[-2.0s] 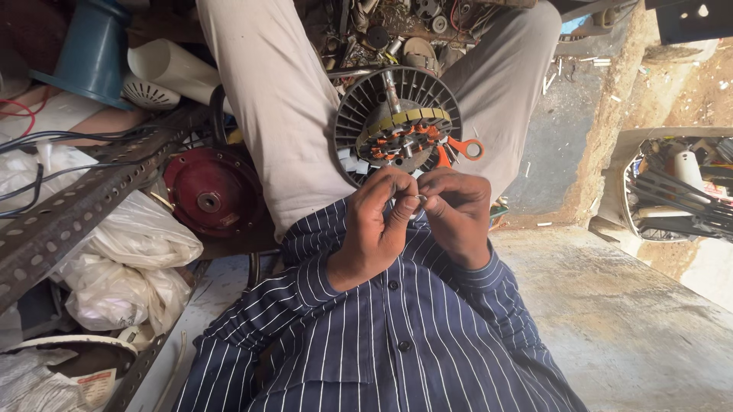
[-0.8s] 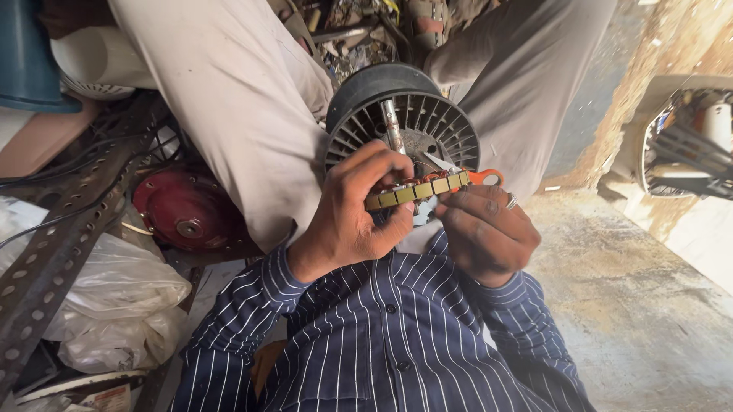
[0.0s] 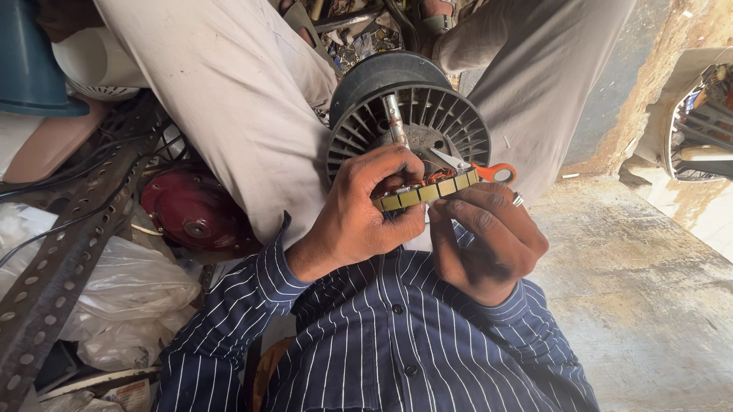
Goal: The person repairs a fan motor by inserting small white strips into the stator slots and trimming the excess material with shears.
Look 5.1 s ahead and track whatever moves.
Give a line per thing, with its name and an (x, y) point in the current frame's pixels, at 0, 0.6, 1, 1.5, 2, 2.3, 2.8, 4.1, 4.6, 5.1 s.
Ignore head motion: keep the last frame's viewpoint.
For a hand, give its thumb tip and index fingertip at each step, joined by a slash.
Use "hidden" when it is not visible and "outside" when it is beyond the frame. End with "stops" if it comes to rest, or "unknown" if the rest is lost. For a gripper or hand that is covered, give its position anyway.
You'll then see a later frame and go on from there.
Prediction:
fan motor stator with copper coils and shaft: (425, 190) (428, 194) (421, 192) (416, 190) (412, 193) (412, 190) (411, 199) stops
small white insulation strip: hidden hidden hidden hidden hidden hidden hidden (396, 235) (409, 256) (415, 258)
left hand: (418, 204)/(415, 188) (417, 207)/(416, 190) (414, 219)/(412, 192) (419, 213)/(404, 178) (416, 209)/(407, 187) (424, 217)/(411, 186) (387, 220)/(389, 188) (388, 238)/(388, 237) (403, 267)/(403, 262) (406, 267)/(402, 256)
right hand: (435, 207)/(449, 204) (443, 205)/(444, 201) (439, 221)/(457, 198) (433, 217)/(458, 198) (436, 221)/(462, 204) (435, 214)/(464, 196) (423, 216)/(445, 212) (406, 246)/(406, 233) (417, 251)/(417, 238) (426, 257)/(426, 245)

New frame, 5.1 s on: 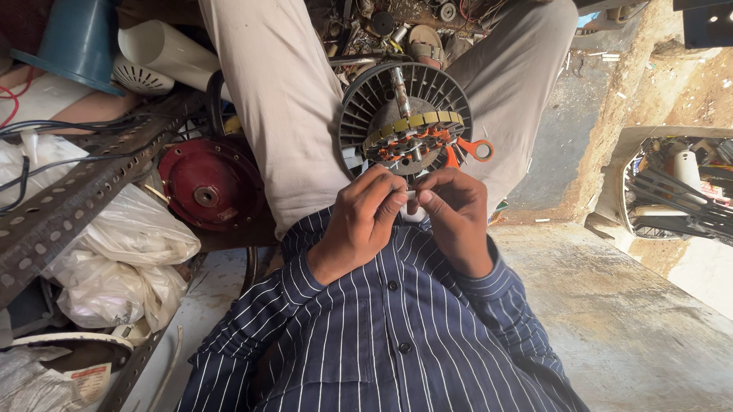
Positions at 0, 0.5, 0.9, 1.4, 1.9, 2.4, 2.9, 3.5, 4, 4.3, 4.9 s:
small white insulation strip: (411, 196) (421, 210) (421, 206) (422, 200) (429, 207) (431, 196) (438, 144) hidden hidden hidden hidden
left hand: (405, 192)/(400, 191) (421, 208)/(416, 203) (416, 201)/(416, 204) (423, 205)/(416, 199) (426, 204)/(421, 205) (418, 189)/(415, 187) (416, 133)/(409, 107) (412, 129)/(408, 114) (415, 130)/(410, 115) (412, 128)/(411, 109) (416, 143)/(412, 128)
right hand: (421, 200)/(421, 191) (429, 211)/(424, 206) (416, 214)/(420, 201) (428, 203)/(431, 193) (432, 212)/(432, 204) (420, 208)/(430, 195) (441, 144)/(456, 138) (437, 139)/(445, 129) (432, 146)/(437, 136) (434, 145)/(443, 142) (426, 147)/(441, 137)

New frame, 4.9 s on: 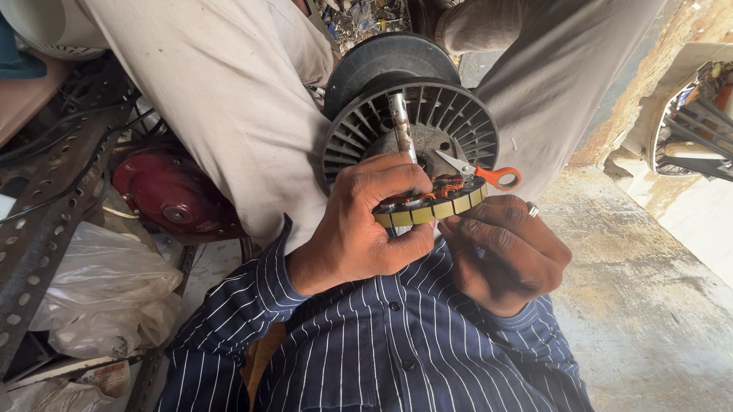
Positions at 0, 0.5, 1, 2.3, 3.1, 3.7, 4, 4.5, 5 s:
fan motor stator with copper coils and shaft: (428, 201) (432, 201) (428, 204) (416, 190) (417, 188) (422, 196) (403, 231) (423, 245) (429, 247)
left hand: (427, 223)/(423, 205) (431, 218)/(427, 195) (426, 214)/(424, 193) (430, 227)/(421, 194) (429, 230)/(420, 201) (424, 235)/(426, 201) (402, 236)/(397, 203) (368, 233)/(355, 220) (367, 224)/(362, 217)
right hand: (440, 220)/(461, 221) (445, 217)/(464, 216) (455, 217)/(451, 210) (449, 239)/(463, 224) (441, 234)/(473, 227) (437, 251)/(460, 231) (450, 230)/(455, 218) (473, 214)/(483, 213) (495, 235)/(510, 233)

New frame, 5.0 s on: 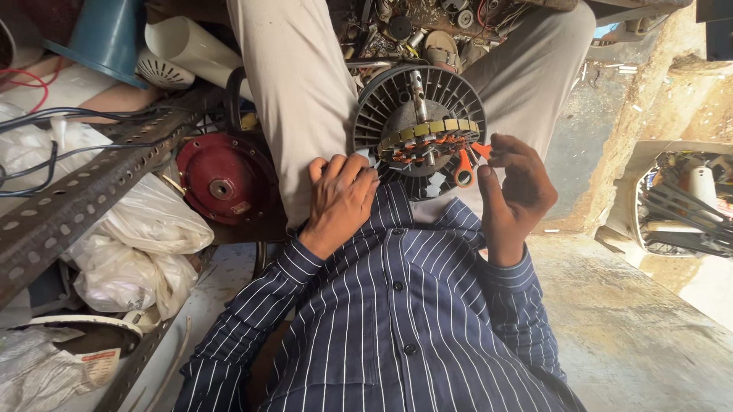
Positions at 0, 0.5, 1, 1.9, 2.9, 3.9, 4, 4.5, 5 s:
fan motor stator with copper coils and shaft: (428, 138) (428, 138) (428, 138) (428, 138) (428, 138) (437, 129) (440, 125) (431, 136) (430, 134)
small white insulation strip: hidden (419, 204) (434, 214) (432, 198) (429, 209) hidden hidden hidden hidden
left hand: (378, 183)/(375, 176) (419, 207)/(411, 208) (435, 217)/(432, 210) (429, 199)/(422, 194) (424, 206)/(422, 202) (431, 145)/(430, 117) (435, 146)/(435, 117) (419, 158)/(426, 143) (424, 161)/(430, 143)
right hand: (481, 166)/(493, 161) (425, 208)/(422, 200) (442, 218)/(437, 213) (439, 207)/(440, 196) (431, 210)/(433, 202) (462, 149)/(474, 144) (461, 140)/(473, 138) (454, 137)/(464, 136) (446, 147)/(455, 145)

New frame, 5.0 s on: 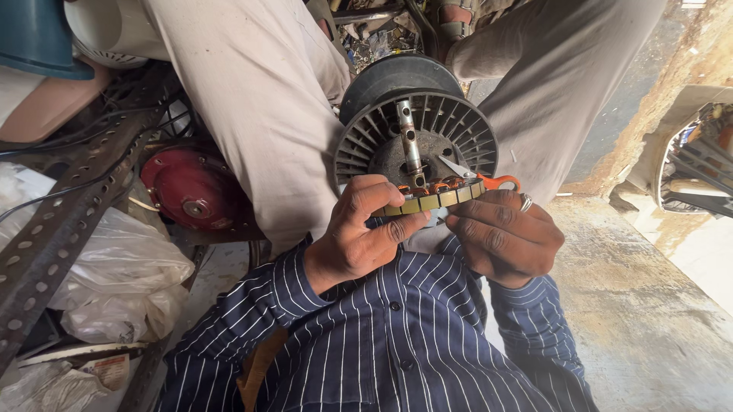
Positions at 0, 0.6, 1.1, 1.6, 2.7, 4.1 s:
fan motor stator with copper coils and shaft: (431, 198) (431, 199) (431, 198) (422, 203) (403, 211) (403, 216)
left hand: (422, 222)/(429, 214) (422, 226)/(430, 212) (414, 232)/(428, 217) (408, 234)/(427, 217) (419, 209)/(382, 115) (422, 228)/(398, 186)
right hand: (449, 215)/(460, 218) (444, 217)/(457, 220) (437, 211)/(448, 213) (438, 213)/(444, 215) (438, 217)/(427, 210) (450, 223)/(424, 222)

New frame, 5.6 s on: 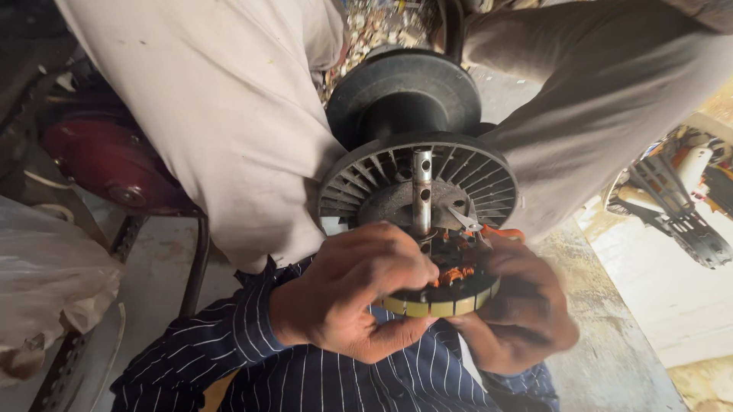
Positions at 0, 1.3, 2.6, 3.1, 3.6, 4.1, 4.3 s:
fan motor stator with copper coils and shaft: (435, 275) (430, 282) (437, 290) (422, 301) (439, 266) stops
left hand: (432, 319)/(427, 273) (423, 342)/(416, 331) (413, 313)/(432, 311) (382, 349)/(397, 337) (365, 267)/(352, 255) (390, 328)/(391, 319) (392, 360)/(391, 344)
right hand: (456, 309)/(493, 300) (440, 331)/(474, 327) (434, 312)/(465, 330) (449, 314)/(469, 314) (479, 327)/(492, 330) (402, 325)/(405, 315) (408, 327)/(407, 318)

